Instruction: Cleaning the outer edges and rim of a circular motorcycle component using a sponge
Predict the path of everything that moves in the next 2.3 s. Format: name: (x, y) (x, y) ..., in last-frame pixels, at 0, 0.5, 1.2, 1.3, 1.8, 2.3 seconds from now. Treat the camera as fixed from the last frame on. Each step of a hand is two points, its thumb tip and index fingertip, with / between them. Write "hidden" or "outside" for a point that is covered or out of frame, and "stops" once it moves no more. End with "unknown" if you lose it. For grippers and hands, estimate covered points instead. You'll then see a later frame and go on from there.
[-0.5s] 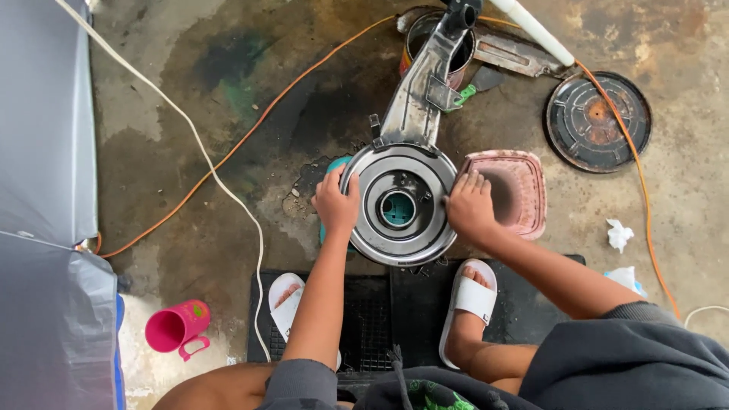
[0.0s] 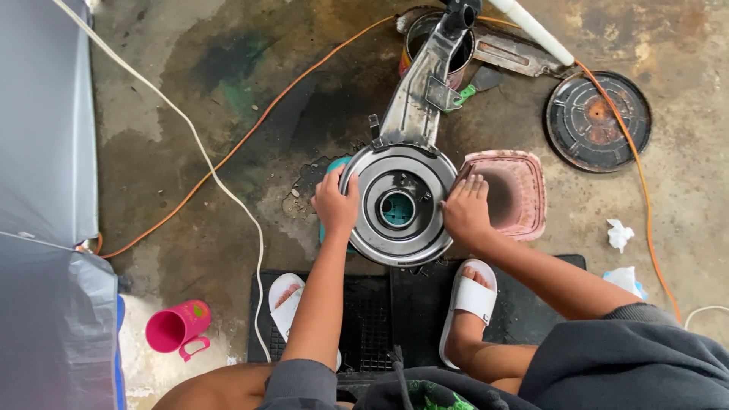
thin dark brown scouring sponge: (464, 173) (459, 173) (463, 165) (454, 168) (454, 160) (458, 162)
right hand: (441, 203)/(463, 182) (436, 204)/(458, 181) (442, 193)/(463, 171) (437, 200)/(454, 176) (436, 195)/(453, 169) (438, 195)/(456, 169)

